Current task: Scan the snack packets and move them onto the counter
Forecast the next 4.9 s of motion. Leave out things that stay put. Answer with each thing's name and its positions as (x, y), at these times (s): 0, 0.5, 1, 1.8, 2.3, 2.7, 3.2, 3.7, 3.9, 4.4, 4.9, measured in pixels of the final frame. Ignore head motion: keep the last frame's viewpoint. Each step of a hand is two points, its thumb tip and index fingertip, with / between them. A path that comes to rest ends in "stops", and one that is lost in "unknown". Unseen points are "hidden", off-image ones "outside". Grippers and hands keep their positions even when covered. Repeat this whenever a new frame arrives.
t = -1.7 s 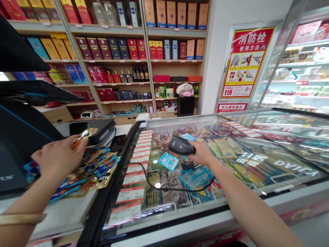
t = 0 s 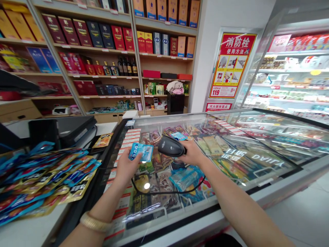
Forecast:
black barcode scanner: (171, 147) (168, 152) (168, 152) (171, 147) (185, 132) (190, 128) (184, 130) (180, 135) (179, 137) (172, 145) (171, 147)
small blue snack packet: (141, 152) (140, 151) (139, 151) hidden hidden (120, 156) stops
small blue snack packet: hidden hidden hidden hidden hidden (181, 137) (176, 147) (157, 153) (148, 152) (149, 157) (138, 147)
left hand: (143, 153)/(139, 150) (142, 152)/(137, 150) (141, 152)/(136, 150) (101, 157)/(106, 151) (136, 149)/(132, 139) (185, 144)/(182, 134) (180, 154)/(182, 148) (160, 155)/(158, 144) (146, 151)/(143, 140) (150, 156)/(142, 154) (143, 151)/(136, 147)
right hand: (175, 156)/(173, 151) (173, 161)/(172, 155) (174, 161)/(172, 155) (176, 156)/(173, 151) (186, 141)/(186, 135) (190, 136)/(191, 132) (186, 139)/(186, 135) (182, 144)/(182, 138) (181, 146)/(181, 141) (173, 154)/(174, 149) (172, 156)/(172, 150)

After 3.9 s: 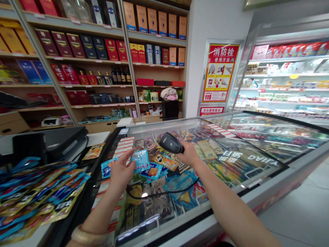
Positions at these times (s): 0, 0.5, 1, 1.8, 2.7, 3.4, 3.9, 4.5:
black barcode scanner: (171, 143) (164, 152) (163, 154) (157, 163) (158, 162) (164, 152) stops
small blue snack packet: (140, 161) (141, 166) (129, 156) (132, 154) (127, 153) (87, 167) (96, 167) (96, 167)
small blue snack packet: (152, 171) (152, 171) (152, 171) (152, 171) (152, 171) (152, 171) (154, 171) (136, 157)
left hand: (138, 160)/(136, 149) (142, 165)/(135, 163) (136, 160)/(128, 156) (138, 159)/(137, 162) (132, 157)/(130, 161) (111, 156)/(114, 152) (154, 181)/(156, 164) (141, 161)/(142, 163)
right hand: (174, 153)/(173, 148) (165, 161)/(167, 156) (165, 163)/(164, 157) (162, 172)/(161, 166) (162, 171)/(162, 165) (167, 162)/(166, 158) stops

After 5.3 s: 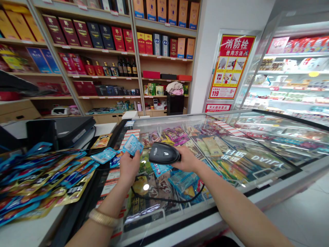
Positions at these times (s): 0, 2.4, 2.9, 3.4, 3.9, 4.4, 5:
black barcode scanner: (164, 154) (174, 144) (173, 143) (173, 141) (175, 140) (173, 141) (173, 143)
small blue snack packet: (133, 145) (103, 153) (106, 155) (108, 157) stops
small gold snack packet: (174, 159) (174, 159) (174, 159) (174, 159) (161, 160) (147, 156) (147, 140)
left hand: (139, 150)/(138, 155) (99, 152)/(104, 147) (124, 146)/(123, 141) (172, 168)/(173, 153) (159, 165)/(161, 158) (151, 161)/(150, 164) (146, 151)/(144, 151)
right hand: (171, 164)/(168, 159) (174, 154)/(172, 148) (175, 153)/(172, 147) (174, 152)/(174, 146) (175, 150)/(175, 145) (176, 151)/(175, 146) (176, 153)/(174, 147)

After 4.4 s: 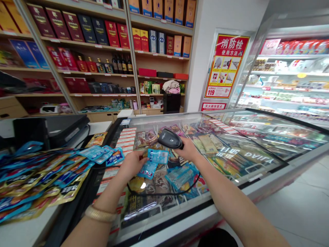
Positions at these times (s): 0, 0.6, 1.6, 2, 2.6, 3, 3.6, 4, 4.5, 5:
black barcode scanner: (170, 139) (169, 141) (169, 141) (170, 140) (170, 140) (170, 140) (170, 139) (169, 140) (162, 150) (163, 149)
small gold snack packet: (143, 154) (143, 139) (143, 139) (99, 134) (96, 149) stops
small blue snack packet: (158, 157) (158, 157) (158, 157) (158, 157) (158, 157) (158, 157) (155, 152) (131, 144) stops
left hand: (148, 159)/(147, 162) (142, 149)/(141, 150) (142, 149)/(141, 148) (95, 143)/(94, 147) (84, 152)/(65, 145) (144, 153)/(142, 145) (149, 157)/(149, 153) (138, 146)/(134, 143) (141, 147)/(137, 144) (140, 147)/(136, 144)
right hand: (173, 149)/(172, 144) (172, 150)/(171, 145) (173, 150)/(171, 145) (174, 150)/(171, 145) (173, 149)/(172, 145) (172, 148)/(172, 145) (172, 148)/(171, 143) (171, 150)/(170, 144) (165, 160)/(166, 155) (167, 159)/(166, 155)

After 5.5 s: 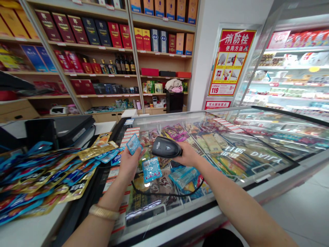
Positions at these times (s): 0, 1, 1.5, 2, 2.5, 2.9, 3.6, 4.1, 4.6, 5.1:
black barcode scanner: (166, 148) (171, 143) (171, 143) (172, 141) (168, 146) (166, 150) (165, 150) (167, 149) (169, 148) (165, 154)
small blue snack packet: (134, 144) (81, 153) stops
small blue snack packet: (152, 169) (152, 169) (151, 169) (154, 162) (143, 150) (143, 150) (143, 150) (141, 147) (111, 149) (76, 152)
left hand: (143, 146)/(139, 144) (95, 150)/(97, 139) (150, 171)/(143, 160) (155, 167)/(148, 155) (148, 153)/(142, 151) (146, 152)/(142, 151) (146, 152)/(141, 150) (142, 150)/(138, 148) unknown
right hand: (170, 158)/(168, 153) (171, 154)/(170, 147) (172, 152)/(172, 149) (172, 152)/(172, 146) (172, 155)/(170, 150) (169, 158)/(171, 154) (170, 159)/(170, 154) (171, 158)/(170, 152) (173, 156)/(170, 149) (171, 159)/(167, 153)

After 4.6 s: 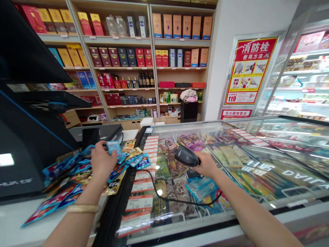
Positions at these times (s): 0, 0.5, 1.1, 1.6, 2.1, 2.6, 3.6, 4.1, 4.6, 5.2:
black barcode scanner: (187, 156) (183, 162) (191, 155) (189, 155) (189, 156) (187, 158) (179, 149) (176, 149) (176, 151) (176, 152)
small blue snack packet: (140, 154) (117, 154) (118, 155) (121, 151) (138, 160) (137, 169) (154, 147) stops
right hand: (191, 165)/(188, 158) (188, 168)/(184, 161) (196, 164)/(194, 157) (195, 163)/(193, 155) (193, 164)/(192, 156) (192, 167)/(191, 158) (183, 159)/(182, 155) (179, 158)/(178, 152) (180, 160)/(179, 156) (180, 161)/(179, 156)

